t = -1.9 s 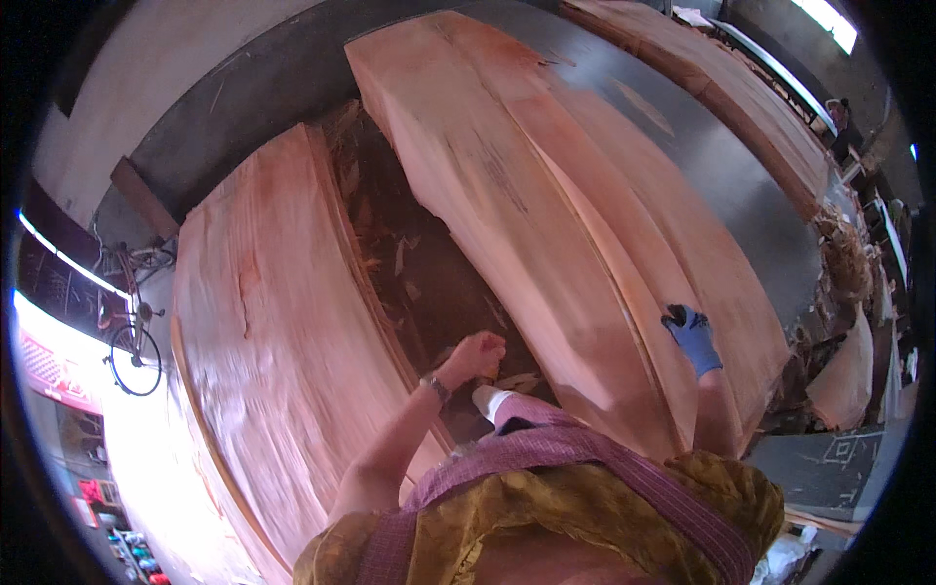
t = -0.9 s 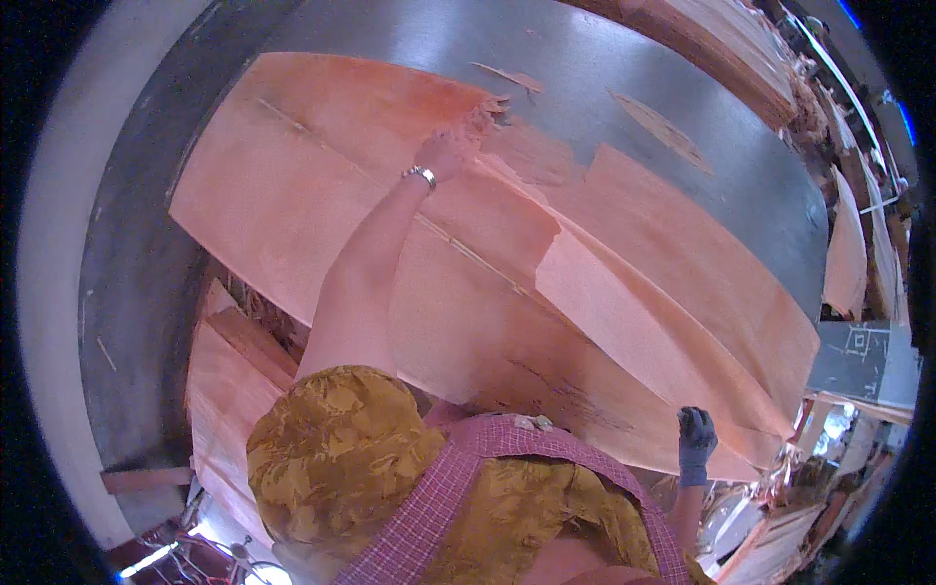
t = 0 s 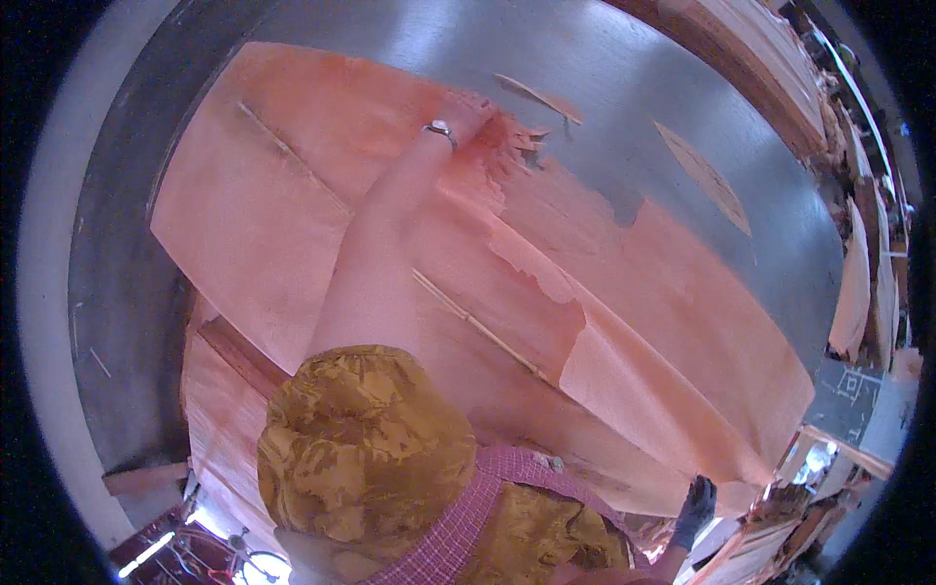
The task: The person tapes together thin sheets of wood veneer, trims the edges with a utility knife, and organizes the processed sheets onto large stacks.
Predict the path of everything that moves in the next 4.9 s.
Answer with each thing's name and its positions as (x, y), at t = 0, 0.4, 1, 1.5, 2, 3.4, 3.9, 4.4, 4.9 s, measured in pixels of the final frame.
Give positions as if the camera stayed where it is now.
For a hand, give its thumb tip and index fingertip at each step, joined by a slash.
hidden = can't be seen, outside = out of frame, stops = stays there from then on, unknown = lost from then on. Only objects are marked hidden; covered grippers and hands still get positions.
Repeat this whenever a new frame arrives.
large wood veneer sheet: (468, 322) (459, 320) (451, 354) (503, 403) (597, 433) (713, 484) (708, 497) (704, 503) (728, 503)
utility knife: (696, 487) (692, 484) (695, 484) (659, 501) (606, 519) (735, 509) (735, 522) (740, 514) (721, 523)
left hand: (478, 113)/(484, 106) (482, 117)/(504, 113) (381, 171)/(392, 167) (318, 289)/(331, 279) (390, 384)/(399, 361) (711, 502)/(703, 502) (711, 509)/(694, 509) (691, 513)/(689, 507) (742, 531)/(742, 527)
right hand: (695, 485)/(699, 480) (692, 484)/(698, 477) (696, 482)/(700, 476) (660, 497)/(666, 492) (614, 521)/(622, 511) (734, 510)/(732, 508) (734, 521)/(737, 516) (741, 510)/(739, 511) (720, 522)/(728, 513)

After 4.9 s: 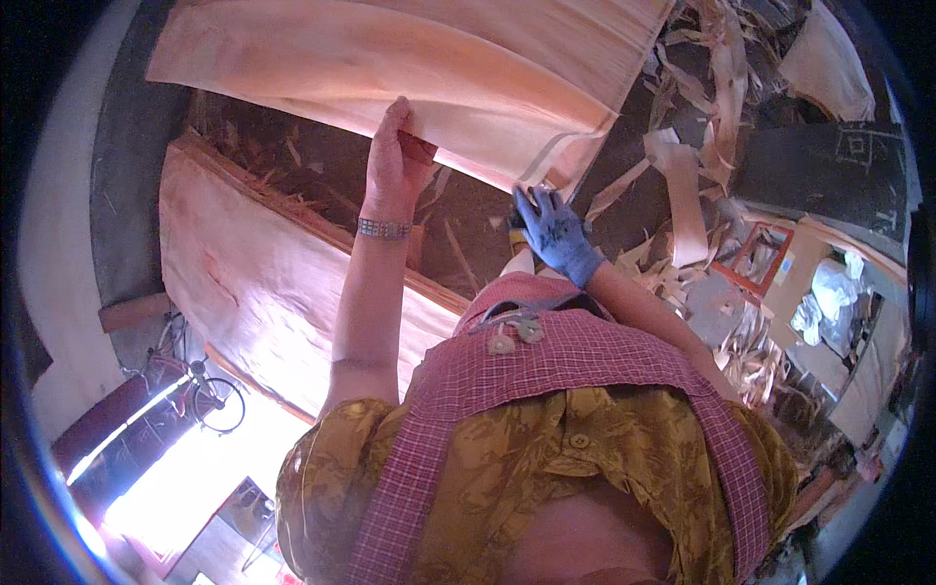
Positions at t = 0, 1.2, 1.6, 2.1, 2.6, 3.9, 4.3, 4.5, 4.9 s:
large wood veneer sheet: (395, 73) (338, 75) (402, 11) outside outside outside outside stops
utility knife: (521, 222) (617, 117) (716, 104) (771, 1) outside outside outside outside outside
left hand: (401, 102)/(412, 103) (430, 212)/(434, 214) (442, 150)/(447, 146) outside (636, 19)/(657, 35) (547, 119)/(555, 117) (538, 113)/(548, 113) (541, 111)/(547, 110) (536, 113)/(540, 111)
right hand: (526, 228)/(525, 192) (601, 129)/(602, 136) (673, 25)/(692, 46) outside outside outside outside outside outside

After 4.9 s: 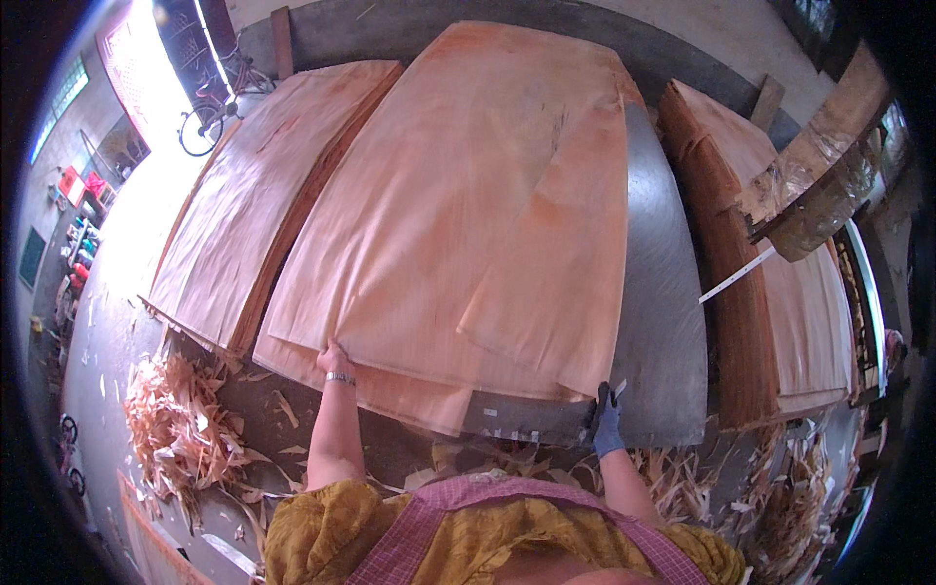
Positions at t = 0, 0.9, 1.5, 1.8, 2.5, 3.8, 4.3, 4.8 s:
large wood veneer sheet: (468, 212) (490, 210) (526, 222) (522, 226) (501, 227) (499, 235) (515, 247) (562, 267)
utility knife: (614, 393) (619, 457) (705, 461) (662, 433) (624, 414) (620, 423) (617, 427) (661, 458)
long thin bamboo stick: hidden (626, 425) (702, 273) (688, 240) (640, 235) (624, 256) (627, 276) (682, 324)
left hand: (327, 338)/(331, 342) (365, 357)/(366, 366) (362, 355)/(364, 367) (351, 354)/(360, 366) (333, 360)/(340, 370) (320, 355)/(326, 367) (360, 365)/(364, 376) (426, 385)/(427, 391)
right hand: (602, 386)/(599, 396) (616, 450)/(622, 449) (693, 451)/(703, 448) (661, 425)/(684, 414) (621, 408)/(641, 393) (618, 418)/(635, 410) (617, 424)/(634, 415) (660, 456)/(664, 448)

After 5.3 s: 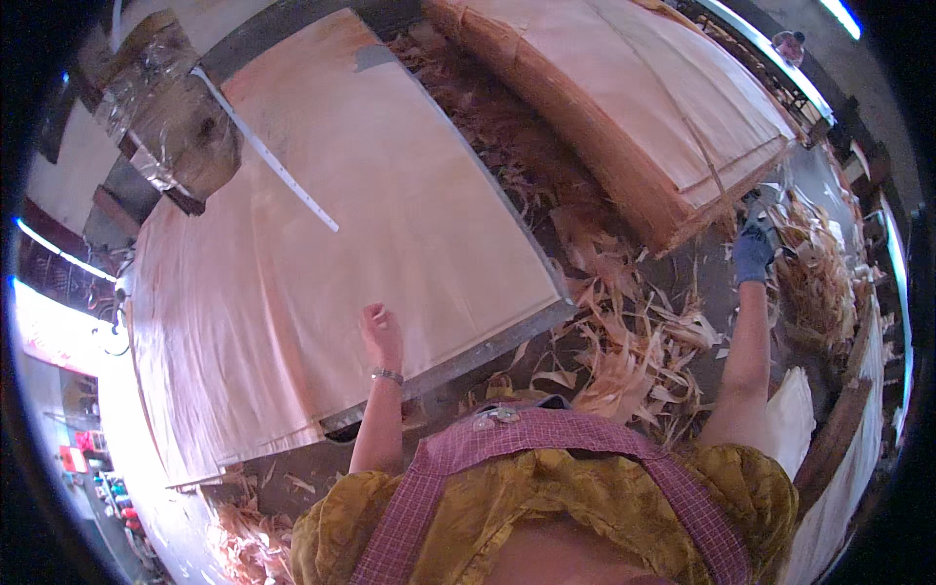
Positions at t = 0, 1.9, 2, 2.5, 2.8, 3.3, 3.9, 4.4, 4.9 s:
utility knife: (755, 222) (518, 52) (517, 52) (507, 53) (509, 53) (492, 32) (473, 12) (445, 2) outside
long thin bamboo stick: (680, 110) (640, 62) stops
narrow veneer scrap strip: hidden (499, 41) (498, 41) (485, 52) (483, 51) (466, 18) (438, 20) (421, 17) outside
left hand: (382, 318)/(377, 314) (424, 101)/(418, 104) (425, 96)/(419, 99) (414, 49)/(409, 51) (431, 28)/(430, 28) (458, 15)/(455, 14) (452, 18)/(451, 20) (428, 17)/(428, 19) outside
right hand: (738, 231)/(742, 213) (509, 54)/(498, 48) (510, 54)/(498, 47) (509, 53)/(507, 53) (509, 53)/(509, 54) (484, 40)/(487, 43) (473, 12)/(473, 12) (443, 3)/(445, 2) outside

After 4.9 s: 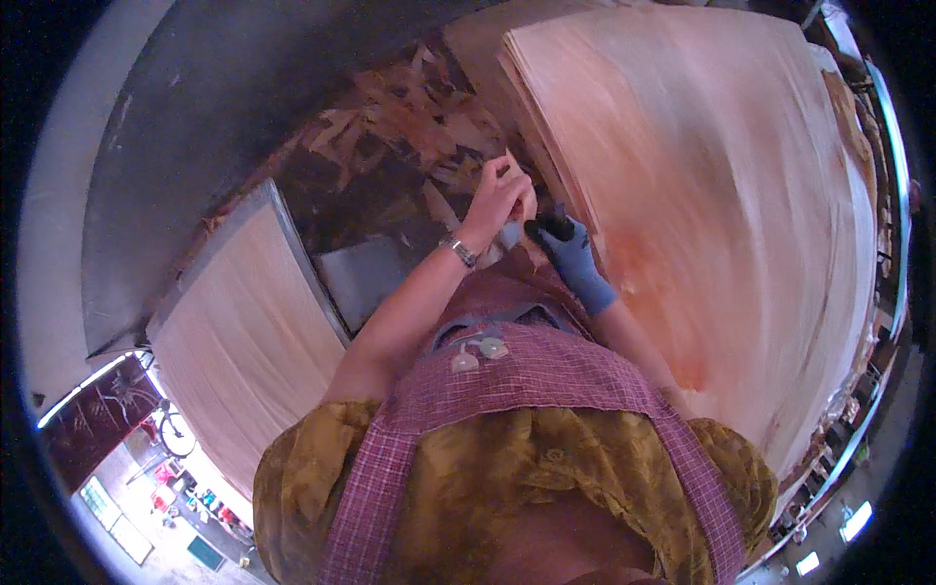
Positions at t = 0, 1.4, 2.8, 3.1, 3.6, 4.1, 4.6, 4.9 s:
utility knife: (550, 224) (546, 333) (415, 179) (378, 143) hidden hidden hidden hidden
narrow veneer scrap strip: (524, 212) (391, 138) (381, 98) (368, 103) hidden hidden hidden hidden
small wood veneer sheet: (480, 58) (480, 58) (480, 58) (480, 58) (480, 58) (485, 47) (476, 34) (478, 7)
left hand: (520, 173)/(518, 174) (406, 111)/(399, 107) (380, 90)/(387, 96) (369, 100)/(375, 103) (428, 75)/(424, 77) (432, 68)/(423, 69) (421, 56)/(415, 61) (432, 45)/(428, 50)
right hand: (529, 233)/(531, 226) (546, 310)/(549, 313) (409, 176)/(418, 176) (372, 136)/(378, 141) (381, 155)/(392, 160) (383, 159)/(398, 164) (388, 155)/(406, 159) (393, 141)/(413, 143)

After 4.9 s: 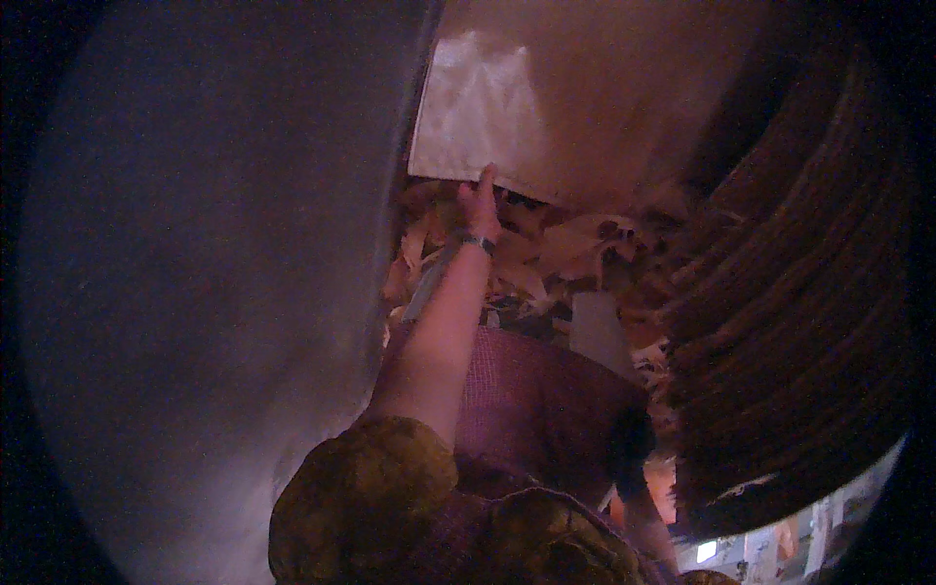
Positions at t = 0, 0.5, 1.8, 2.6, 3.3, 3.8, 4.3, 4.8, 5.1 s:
utility knife: hidden (584, 351) hidden outside (591, 574) (578, 577) (581, 539) (683, 527) (693, 533)
small wood veneer sheet: (563, 95) hidden hidden outside outside outside outside (708, 572) (711, 574)
left hand: (489, 166)/(485, 170) (561, 252)/(535, 247) outside unknown
right hand: (603, 425)/(623, 404) (555, 332)/(613, 300) unknown

